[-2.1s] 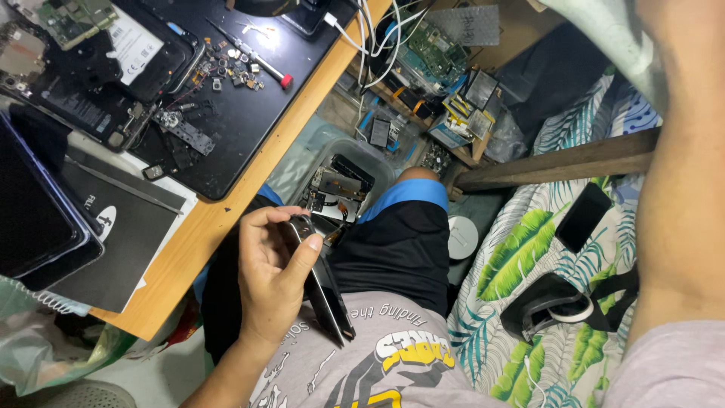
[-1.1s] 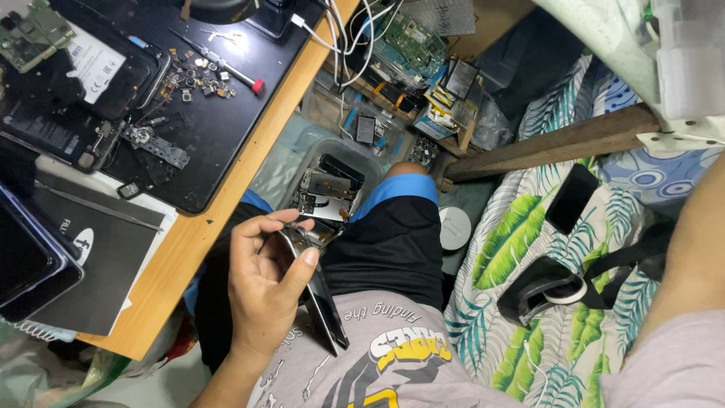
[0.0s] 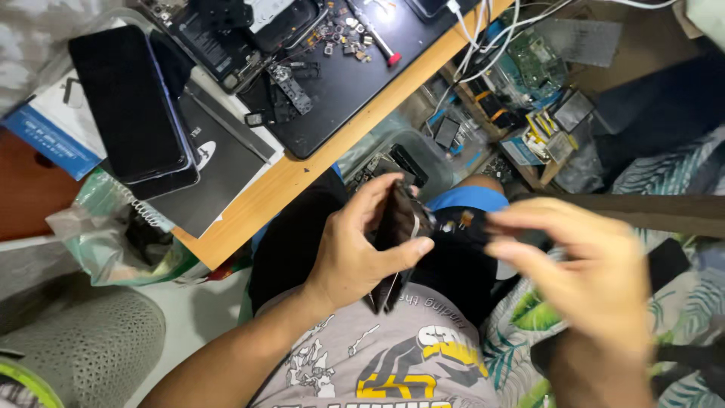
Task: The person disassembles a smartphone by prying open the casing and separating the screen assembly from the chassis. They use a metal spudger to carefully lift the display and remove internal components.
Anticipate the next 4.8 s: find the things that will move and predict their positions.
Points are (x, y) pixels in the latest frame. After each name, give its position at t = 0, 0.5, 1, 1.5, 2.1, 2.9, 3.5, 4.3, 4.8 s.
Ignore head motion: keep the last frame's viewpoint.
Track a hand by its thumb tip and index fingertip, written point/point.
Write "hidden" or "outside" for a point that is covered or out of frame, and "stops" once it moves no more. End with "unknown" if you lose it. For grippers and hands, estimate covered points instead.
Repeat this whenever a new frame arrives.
partly disassembled smartphone: (399, 240) (388, 203) (383, 203) (378, 200) (388, 206) (406, 213) (406, 172) (399, 174) (404, 178)
left hand: (422, 245)/(403, 181) (396, 231)/(376, 157) (389, 232)/(377, 156) (384, 234)/(377, 156) (388, 239)/(384, 167) (400, 257)/(402, 179) (426, 225)/(401, 176) (412, 202)/(361, 137) (414, 209)/(376, 126)
right hand: (504, 248)/(508, 217) (406, 226)/(401, 203) (403, 219)/(402, 202) (398, 218)/(398, 201) (405, 222)/(410, 196) (420, 214)/(422, 205) (429, 219)/(438, 217) (424, 228)/(435, 227) (427, 236)/(436, 212)

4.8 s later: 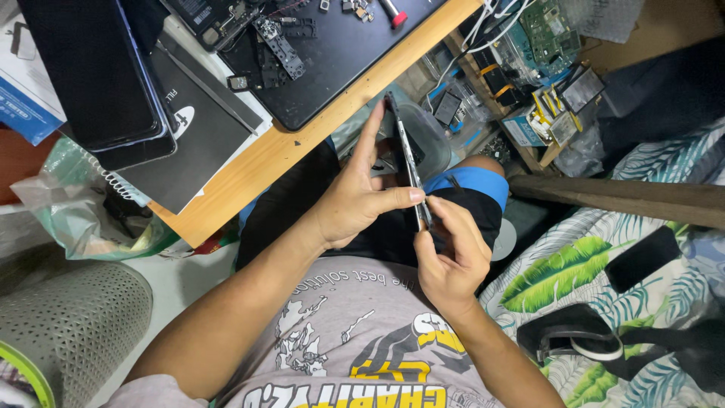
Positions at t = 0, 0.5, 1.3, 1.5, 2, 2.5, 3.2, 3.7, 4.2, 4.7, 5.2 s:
partly disassembled smartphone: (407, 162) (409, 162) (414, 154) (416, 151) (405, 149) (386, 144) (390, 139) (394, 145) (391, 137) (402, 144) (403, 149)
left hand: (415, 196)/(379, 104) (420, 200)/(383, 103) (416, 201)/(381, 100) (418, 197)/(379, 92) (406, 197)/(377, 92) (379, 161)/(389, 101) (388, 157)/(396, 122) (388, 150)/(401, 138) (402, 150)/(400, 113) (386, 142)/(417, 125) (372, 153)/(427, 138)
right hand: (427, 225)/(438, 201) (431, 228)/(438, 203) (430, 218)/(448, 198) (430, 213)/(447, 203) (420, 215)/(434, 201) (382, 234)/(419, 206) (374, 228)/(436, 175) (374, 244)/(421, 170) (397, 232)/(427, 175) (426, 206)/(430, 191) (415, 195)/(418, 189)

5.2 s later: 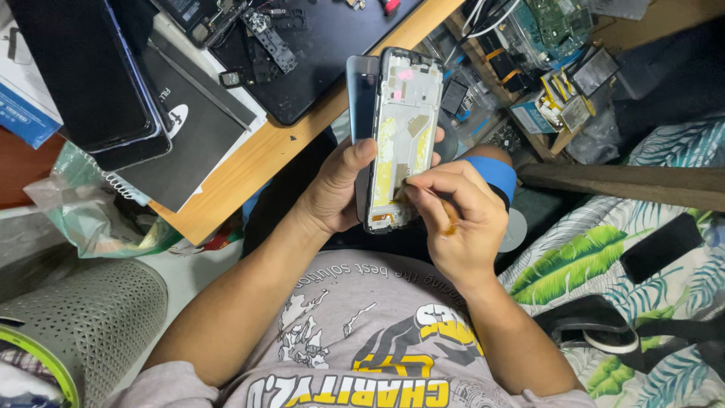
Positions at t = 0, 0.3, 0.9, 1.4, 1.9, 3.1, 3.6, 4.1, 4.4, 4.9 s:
partly disassembled smartphone: (399, 138) (393, 132) (382, 141) (351, 176) (388, 164) (385, 183) (372, 150) (366, 126) (374, 137) (380, 140)
metal spudger: hidden hidden hidden hidden hidden hidden hidden hidden (498, 190) (477, 197)
small strip of yellow tape: hidden hidden hidden (351, 226) hidden (381, 224) (376, 206) (370, 184) (377, 195) (383, 199)
left hand: (365, 143)/(426, 127) (357, 129)/(428, 126) (366, 164)/(404, 140) (356, 199)/(368, 171) (383, 204)/(394, 194) (388, 193)/(404, 172) (378, 160)/(395, 133) (368, 147)/(383, 117) (375, 155)/(390, 128) (382, 159)/(400, 133)
right hand: (414, 186)/(416, 180) (402, 175)/(409, 173) (392, 180)/(410, 173) (388, 133)/(401, 134) (210, 112)/(216, 98) unknown

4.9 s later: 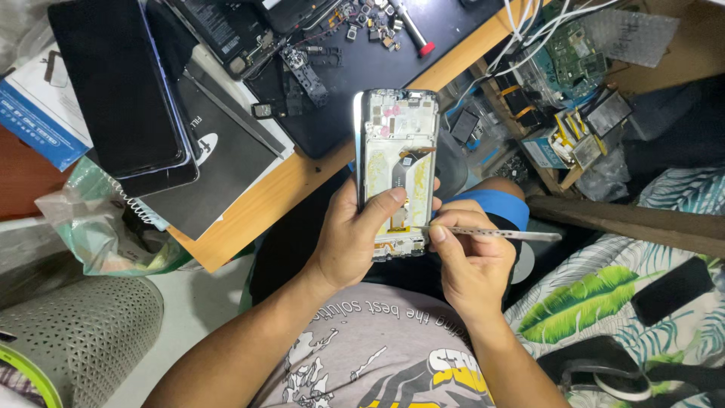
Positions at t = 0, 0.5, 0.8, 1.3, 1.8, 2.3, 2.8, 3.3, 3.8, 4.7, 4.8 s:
partly disassembled smartphone: (398, 172) (399, 169) (400, 174) (400, 172) (403, 175) (403, 172) (406, 171) (407, 170) (409, 168) stops

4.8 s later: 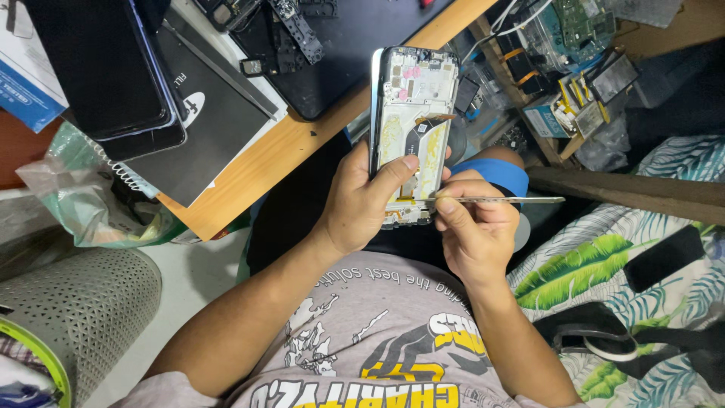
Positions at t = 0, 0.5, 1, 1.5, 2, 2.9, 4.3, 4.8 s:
partly disassembled smartphone: (412, 135) (410, 133) (394, 120) (386, 108) (378, 108) (377, 112) (370, 114) (362, 122)
metal spudger: (493, 199) (500, 201) (509, 201) (468, 180) (448, 196) (446, 227) (448, 255) (507, 180)
small strip of yellow tape: (406, 199) (405, 198) (401, 189) (401, 183) (400, 178) (401, 187) (400, 203) (442, 165)
left hand: (410, 160)/(430, 134) (408, 158)/(428, 134) (402, 151)/(414, 121) (398, 151)/(402, 119) (392, 149)/(396, 109) (392, 148)/(398, 107) (384, 141)/(394, 105) (366, 141)/(384, 114)
right hand: (442, 202)/(445, 195) (448, 201)/(450, 197) (468, 196)/(461, 194) (418, 187)/(426, 170) (410, 180)/(417, 180) (410, 187)/(417, 189) (409, 203)/(417, 204) (447, 169)/(457, 151)

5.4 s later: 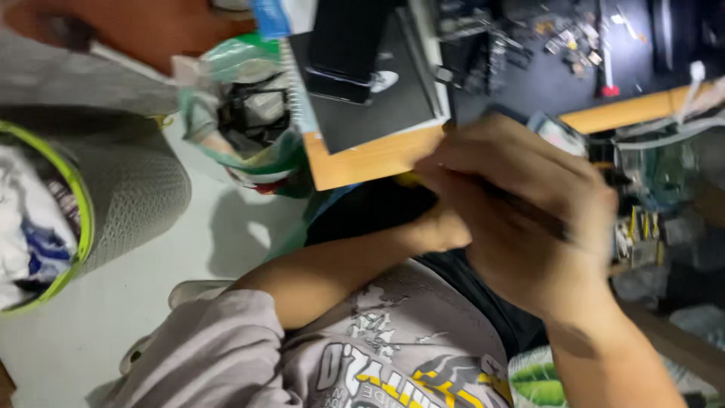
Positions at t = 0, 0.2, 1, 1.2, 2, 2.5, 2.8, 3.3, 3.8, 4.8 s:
partly disassembled smartphone: (557, 138) (538, 166) (537, 194) (535, 200) (514, 163) (507, 137) (509, 133) (510, 136) (518, 131) (514, 137)
metal spudger: (527, 210) (402, 184) (159, 135) (162, 144) (633, 188) (585, 221) (562, 211) (539, 208) (542, 188) (551, 192)
small strip of yellow tape: (408, 178) (216, 76) hidden hidden hidden hidden hidden hidden hidden hidden
left hand: (517, 191)/(527, 181) (519, 197)/(528, 185) (524, 212)/(539, 196) (521, 207)/(542, 203) (487, 145)/(524, 161) (486, 124)/(522, 139) (491, 127)/(521, 132) (501, 155)/(517, 133) (486, 154)/(504, 131) (495, 166)/(519, 130)
right hand: (432, 166)/(431, 158) (254, 78)/(225, 66) (199, 119)/(200, 108) (189, 127)/(199, 121) (545, 182)/(568, 161) (531, 203)/(536, 197) (516, 204)/(532, 181) (466, 214)/(530, 176) (477, 211)/(534, 177) (482, 221)/(533, 180)

